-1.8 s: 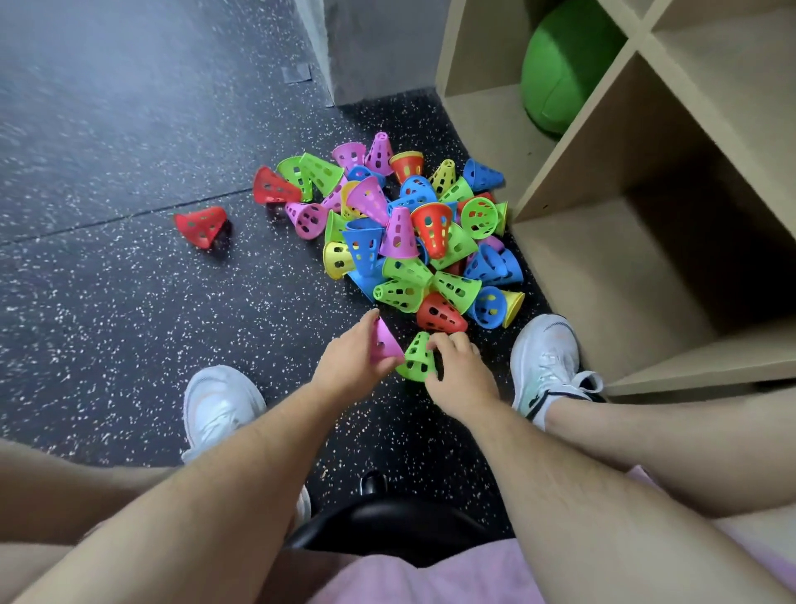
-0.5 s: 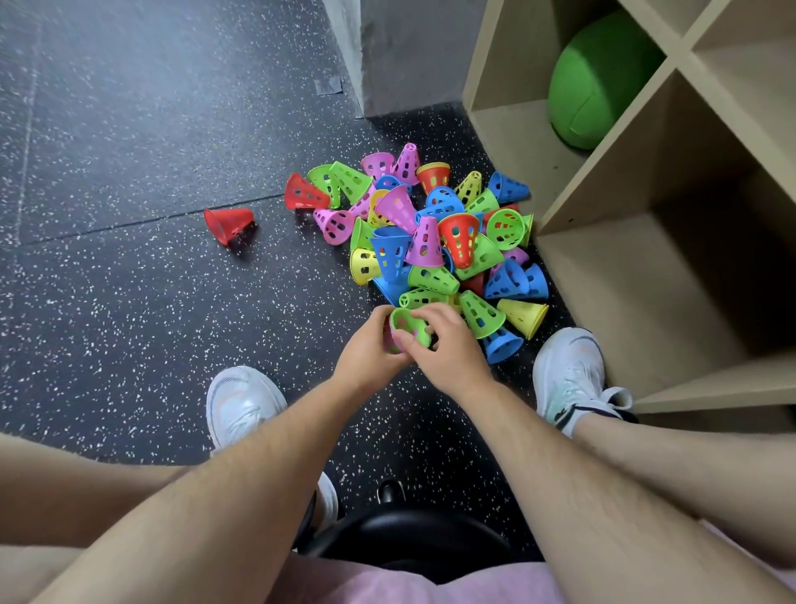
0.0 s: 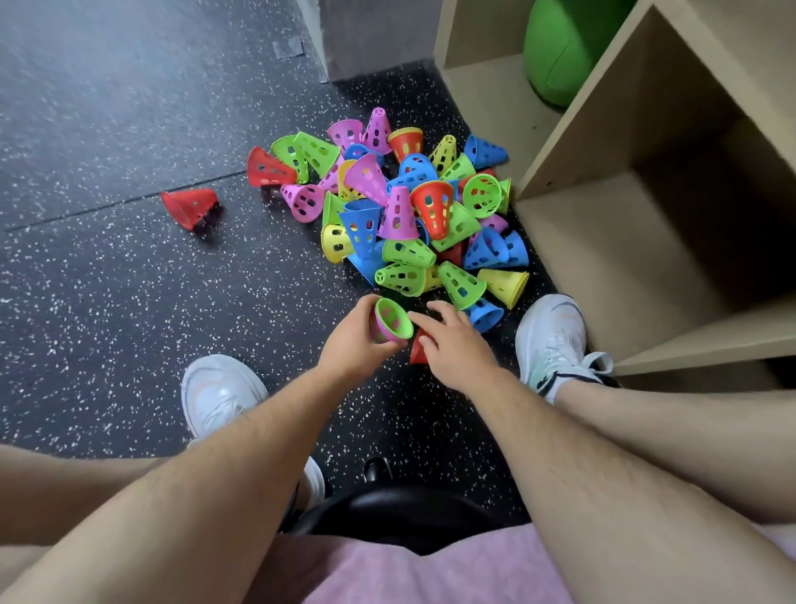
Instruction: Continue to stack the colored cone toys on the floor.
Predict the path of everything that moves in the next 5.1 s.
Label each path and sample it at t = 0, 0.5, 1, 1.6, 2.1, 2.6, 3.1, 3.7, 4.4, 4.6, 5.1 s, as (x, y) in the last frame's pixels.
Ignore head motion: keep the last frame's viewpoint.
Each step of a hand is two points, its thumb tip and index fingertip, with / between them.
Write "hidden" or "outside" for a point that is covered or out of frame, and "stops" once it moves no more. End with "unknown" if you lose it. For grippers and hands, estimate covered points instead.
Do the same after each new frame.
stack of colored cones with pink base: (388, 324) (380, 325) (387, 315) (406, 311) (428, 312) (417, 313) (424, 317) (423, 320) (428, 298) (441, 291) (469, 288)
red cone: (419, 349) (432, 320) (392, 297) (410, 305) (431, 307) (418, 311) hidden hidden hidden hidden hidden
green cone: (460, 285) (460, 285) (460, 285) (460, 285) (465, 275) (435, 288) (431, 311) (429, 314) hidden hidden hidden
blue cone: (485, 315) (485, 315) (485, 315) (485, 315) (497, 307) (508, 299) (517, 293) (510, 303) (463, 280) (477, 270) (525, 250)
left hand: (405, 343)/(388, 306) (393, 344)/(378, 308) (402, 335)/(386, 297) (429, 324)/(399, 287) (450, 328)/(421, 284) (435, 329)/(415, 287) (444, 336)/(415, 287) (442, 342)/(416, 292) (449, 316)/(426, 278) (462, 314)/(437, 274) (486, 309)/(466, 266)
right hand: (425, 334)/(412, 314) (449, 307)/(443, 314) (410, 294)/(403, 291) (452, 291)/(449, 290) (478, 286)/(478, 293) (464, 293)/(458, 287) (488, 301)/(493, 303) (506, 311)/(500, 316) (453, 293)/(450, 287) (482, 281)/(480, 279) (518, 284)/(521, 288)

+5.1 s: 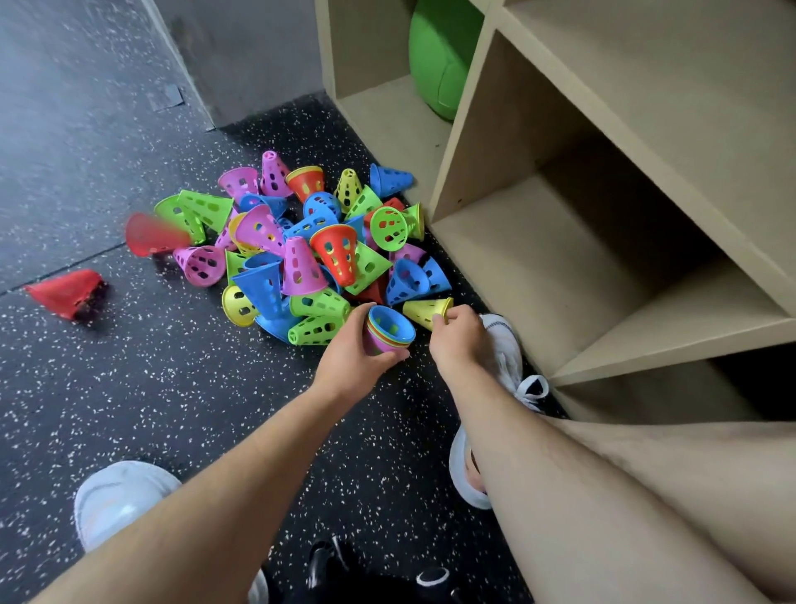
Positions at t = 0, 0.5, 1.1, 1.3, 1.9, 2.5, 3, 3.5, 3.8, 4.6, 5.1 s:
stack of colored cones with pink base: (387, 333) (377, 338) (348, 333) (341, 338) (307, 317) (306, 320) (282, 336) (267, 368) (271, 371) (248, 368) (238, 369)
yellow cone: (428, 313) (414, 305) (349, 322) (344, 329) (307, 307) (306, 308) hidden hidden hidden hidden hidden
red cone with nested yellow cone: (336, 252) (336, 252) (336, 252) (336, 252) (329, 251) (334, 262) (284, 327) (274, 354) (278, 359) (253, 354) hidden
green cone: hidden hidden hidden hidden hidden hidden (319, 369) (317, 357) (318, 354) (273, 322) (238, 359)
blue cone: hidden hidden hidden hidden hidden hidden hidden (111, 471) (111, 471) (111, 471) (203, 443)
left hand: (408, 352)/(381, 309) (401, 359)/(373, 319) (374, 351)/(344, 314) (367, 358)/(336, 320) (328, 337)/(298, 301) (335, 338)/(299, 303) (312, 355)/(276, 322) (292, 390)/(258, 355) (297, 395)/(262, 357) (277, 391)/(239, 359) (267, 391)/(227, 358)
right hand: (441, 314)/(447, 317) (440, 313)/(435, 311) (369, 326)/(364, 317) (371, 316)/(366, 307) (325, 249)/(336, 209) (355, 246)/(350, 247) (308, 333)/(299, 326) (325, 366)/(314, 354) (329, 358)/(311, 333) (298, 314)/(297, 313) (290, 355)/(283, 351)

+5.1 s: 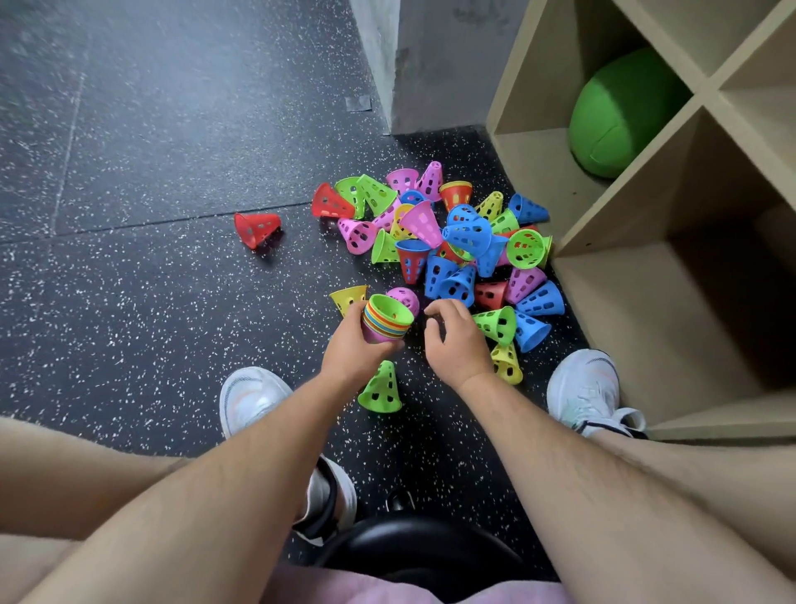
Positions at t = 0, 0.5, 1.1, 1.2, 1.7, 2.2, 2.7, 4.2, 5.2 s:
stack of colored cones with pink base: (386, 320) (408, 333) (406, 336) (405, 334) (380, 319) (349, 325) (356, 324) (303, 321) (318, 321)
green cone: (391, 311) (414, 326) (411, 328) (410, 326) (381, 310) hidden hidden hidden hidden
blue cone: (461, 329) (474, 341) (481, 321) (484, 302) (402, 297) (337, 322) (352, 324) hidden hidden
green cone: (381, 390) (381, 390) (381, 390) (381, 390) (381, 390) (381, 390) (389, 366) (305, 310) hidden
blue cone: (354, 353) (354, 353) (354, 353) (354, 353) (354, 353) (354, 353) (354, 353) (343, 357) (309, 306)
left hand: (403, 345)/(378, 309) (420, 360)/(402, 323) (420, 361)/(399, 323) (419, 360)/(399, 322) (399, 341)/(374, 305) (367, 351)/(341, 320) (372, 350)/(347, 318) (320, 344)/(292, 320) (350, 338)/(322, 317)
right hand: (432, 321)/(426, 317) (468, 360)/(463, 357) (479, 339)/(477, 321) (476, 316)/(476, 315) (419, 303)/(411, 293) (397, 381)/(389, 377) (417, 378)/(393, 350) (357, 353)/(350, 349) (345, 311)/(331, 299)

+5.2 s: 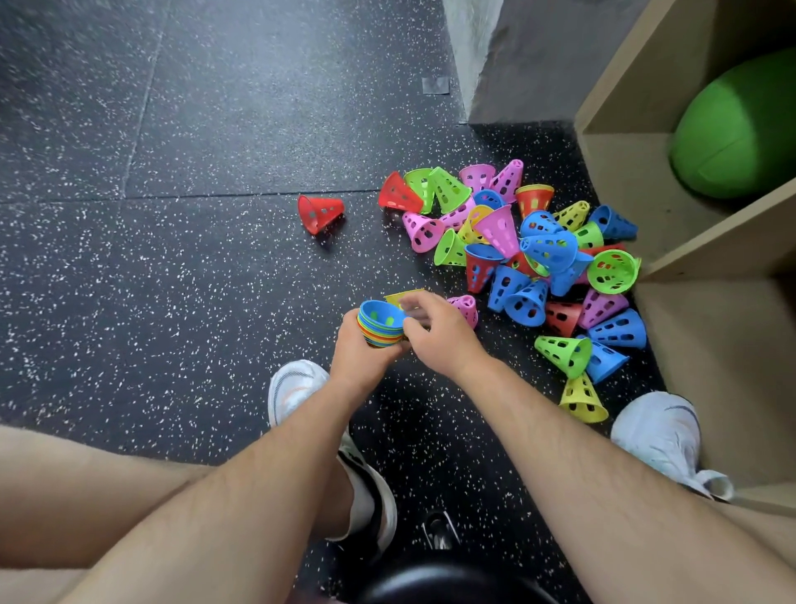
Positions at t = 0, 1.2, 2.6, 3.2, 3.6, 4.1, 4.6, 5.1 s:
stack of colored cones with pink base: (379, 325) (412, 327) (459, 341) (517, 347) (526, 352) (525, 363) (545, 372) (560, 391)
yellow cone: (405, 299) (417, 318) (463, 333) hidden hidden hidden hidden hidden
pink cone: (464, 309) (464, 309) (477, 310) (511, 335) (519, 342) (518, 352) hidden hidden
green cone: (566, 355) (566, 355) (566, 355) (550, 351) (556, 352) (569, 336) (542, 360) (552, 379)
left hand: (411, 349)/(384, 321) (431, 353)/(412, 326) (475, 373)/(455, 338) (534, 383)/(509, 343) (538, 387)/(522, 347) (536, 397)/(521, 358) (558, 409)/(539, 365) (564, 427)/(553, 379)
right hand: (411, 320)/(397, 304) (436, 322)/(432, 317) (510, 313)/(504, 309) (567, 355)/(559, 345) (578, 359)/(577, 346) (618, 349)/(609, 345) (585, 387)/(578, 374) (597, 396)/(610, 419)

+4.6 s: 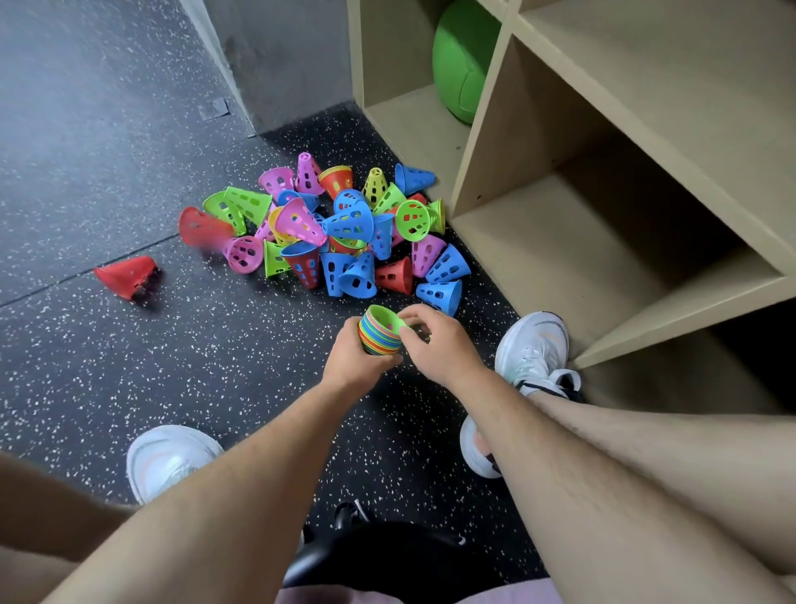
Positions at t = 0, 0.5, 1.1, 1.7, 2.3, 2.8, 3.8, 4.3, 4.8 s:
stack of colored cones with pink base: (381, 331) (402, 342) (395, 340) (395, 319) (405, 321) (388, 310) (374, 296) (350, 284) (381, 241)
green cone: (386, 321) (407, 333) (399, 330) hidden hidden hidden hidden hidden hidden
yellow cone: hidden (443, 336) (441, 302) (400, 310) (410, 312) (387, 299) hidden hidden hidden
blue cone: (440, 295) (440, 295) (440, 295) (440, 295) (440, 295) (398, 287) (378, 287) hidden hidden
red cone: (394, 275) (394, 275) (394, 275) (394, 275) (394, 275) (394, 275) (391, 246) (357, 269) (390, 231)
left hand: (403, 358)/(375, 328) (417, 371)/(394, 334) (412, 368)/(386, 334) (417, 348)/(389, 315) (421, 351)/(397, 317) (411, 336)/(383, 306) (392, 323)/(369, 298) (374, 314)/(344, 293) (408, 268)/(373, 241)
right hand: (404, 330)/(397, 321) (437, 331)/(461, 345) (460, 305)/(456, 302) (424, 306)/(425, 301) (463, 301)/(458, 302) (420, 296)/(416, 289) (412, 228)/(417, 237) (365, 267)/(368, 262) (384, 166)/(385, 164)

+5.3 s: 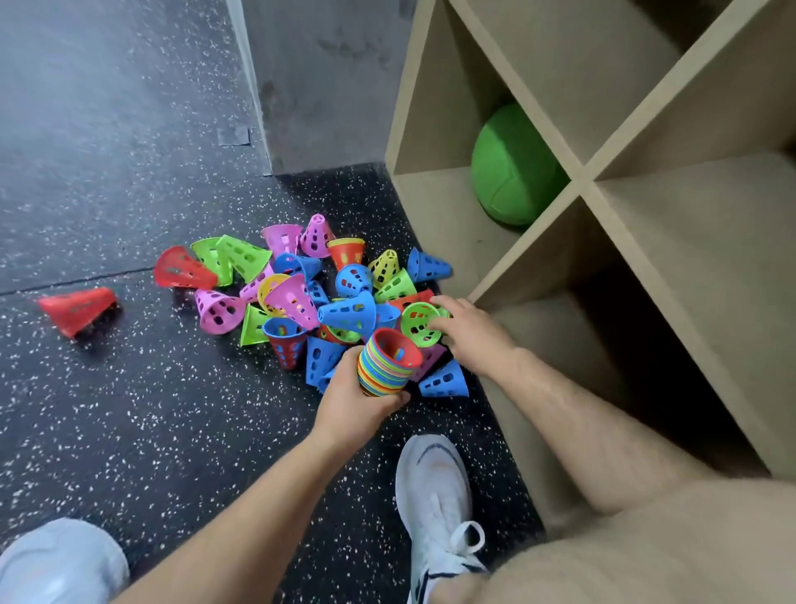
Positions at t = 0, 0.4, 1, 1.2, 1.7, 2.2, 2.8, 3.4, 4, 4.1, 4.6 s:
stack of colored cones with pink base: (387, 364) (392, 360) (387, 373) (397, 390) (396, 408) (386, 389) (380, 386) (342, 396) (306, 419) (309, 416) (317, 405)
green cone: (422, 323) (441, 298) (393, 359) (403, 377) (400, 397) hidden hidden hidden hidden hidden hidden
blue cone: (445, 381) (445, 381) (445, 381) (447, 380) (450, 353) (390, 375) (384, 373) hidden hidden hidden hidden
pink cone: (429, 359) (429, 359) (429, 359) (429, 359) (429, 359) (429, 359) (423, 350) (344, 379) (308, 403) (312, 400) (321, 388)
blue cone: (344, 374) (344, 374) (344, 374) (344, 374) (344, 374) (344, 374) (344, 374) (344, 377) (343, 380) (345, 377) (372, 338)
left hand: (407, 399)/(380, 357) (416, 394)/(386, 350) (408, 409)/(380, 365) (415, 427)/(392, 383) (418, 439)/(387, 400) (406, 424)/(378, 385) (399, 421)/(373, 382) (364, 434)/(335, 393) (332, 453)/(300, 418) (334, 450)/(301, 414) (340, 442)/(308, 407)
right hand: (455, 337)/(427, 323) (450, 310)/(449, 314) (440, 350)/(440, 329) (451, 377)/(465, 364) (473, 353)/(466, 353) (417, 364)/(407, 359) (432, 348)/(432, 355) (375, 381)/(372, 347) (360, 408)/(337, 375) (361, 405)/(342, 364) (370, 357)/(390, 342)

